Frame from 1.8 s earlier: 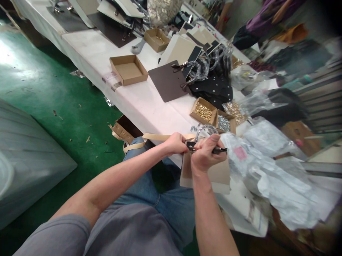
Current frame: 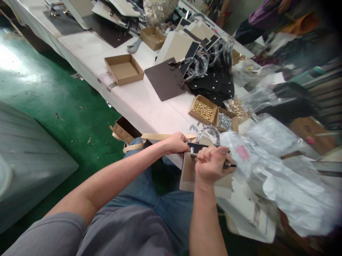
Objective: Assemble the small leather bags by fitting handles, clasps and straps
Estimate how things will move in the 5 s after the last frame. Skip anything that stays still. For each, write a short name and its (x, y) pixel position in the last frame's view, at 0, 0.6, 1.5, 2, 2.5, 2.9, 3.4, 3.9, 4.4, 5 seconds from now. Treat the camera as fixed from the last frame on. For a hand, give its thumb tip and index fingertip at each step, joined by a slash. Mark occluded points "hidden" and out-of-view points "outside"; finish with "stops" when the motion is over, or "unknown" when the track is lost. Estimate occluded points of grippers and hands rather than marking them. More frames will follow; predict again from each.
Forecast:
beige leather bag panel with black trim and handle: (200, 171) (200, 172) (198, 173) (203, 175) (200, 174) (204, 174) (207, 175) (213, 173) (219, 178) (226, 185)
long dark metal tool: (216, 161) (202, 137) (210, 157) (218, 152) (211, 151) (215, 152) (218, 156) (275, 188) (259, 195) (278, 221)
left hand: (189, 151)/(189, 152) (189, 153)/(190, 152) (188, 153)/(188, 153) (190, 153)/(189, 154) (190, 154)/(189, 154) (191, 155)/(190, 155) (192, 155)/(191, 156) (203, 153)/(193, 153) (208, 157)/(198, 155) (222, 163)/(205, 156)
right hand: (224, 144)/(211, 162) (194, 114)/(199, 126) (220, 140)/(206, 157) (232, 129)/(219, 150) (224, 131)/(211, 151) (230, 131)/(217, 151) (228, 136)/(213, 155) (260, 178)/(264, 187) (253, 190)/(255, 187) (260, 169)/(244, 166)

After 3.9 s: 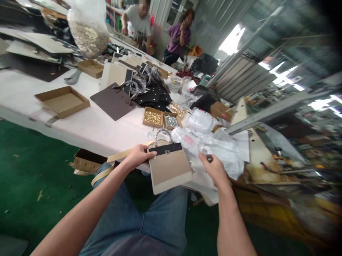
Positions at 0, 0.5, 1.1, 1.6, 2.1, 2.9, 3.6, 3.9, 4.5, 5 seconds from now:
beige leather bag panel with black trim and handle: (169, 167) (175, 169) (180, 172) (174, 169) (177, 179) (159, 166) stops
long dark metal tool: (209, 158) (203, 166) (210, 176) stops
small silver clasp plate: hidden hidden hidden hidden hidden hidden hidden hidden (192, 167) (188, 156)
left hand: (158, 154)/(152, 157) (162, 156)/(156, 157) (168, 156)/(160, 156) (159, 154)/(156, 151) (161, 157)/(154, 160) (147, 140)/(145, 134) (176, 159)/(176, 147) (176, 161)/(177, 147) (175, 162)/(176, 148) (174, 163)/(174, 149)
right hand: (200, 155)/(205, 160) (202, 166)/(204, 163) (194, 149)/(188, 151) (189, 157)/(187, 155) (190, 161)/(186, 152) (175, 153)/(175, 152) (194, 155)/(192, 153) (199, 169)/(194, 168) (197, 169)/(192, 167) (190, 158)/(187, 152)

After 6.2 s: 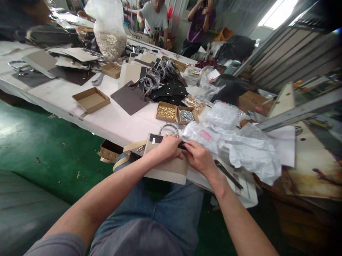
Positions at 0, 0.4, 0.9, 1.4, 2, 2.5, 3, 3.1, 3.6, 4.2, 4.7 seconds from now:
right hand: (185, 150)/(180, 147) (185, 150)/(181, 147) (188, 147)/(188, 144) (185, 147)/(183, 145) (185, 147)/(183, 146) (187, 149)/(183, 147) stops

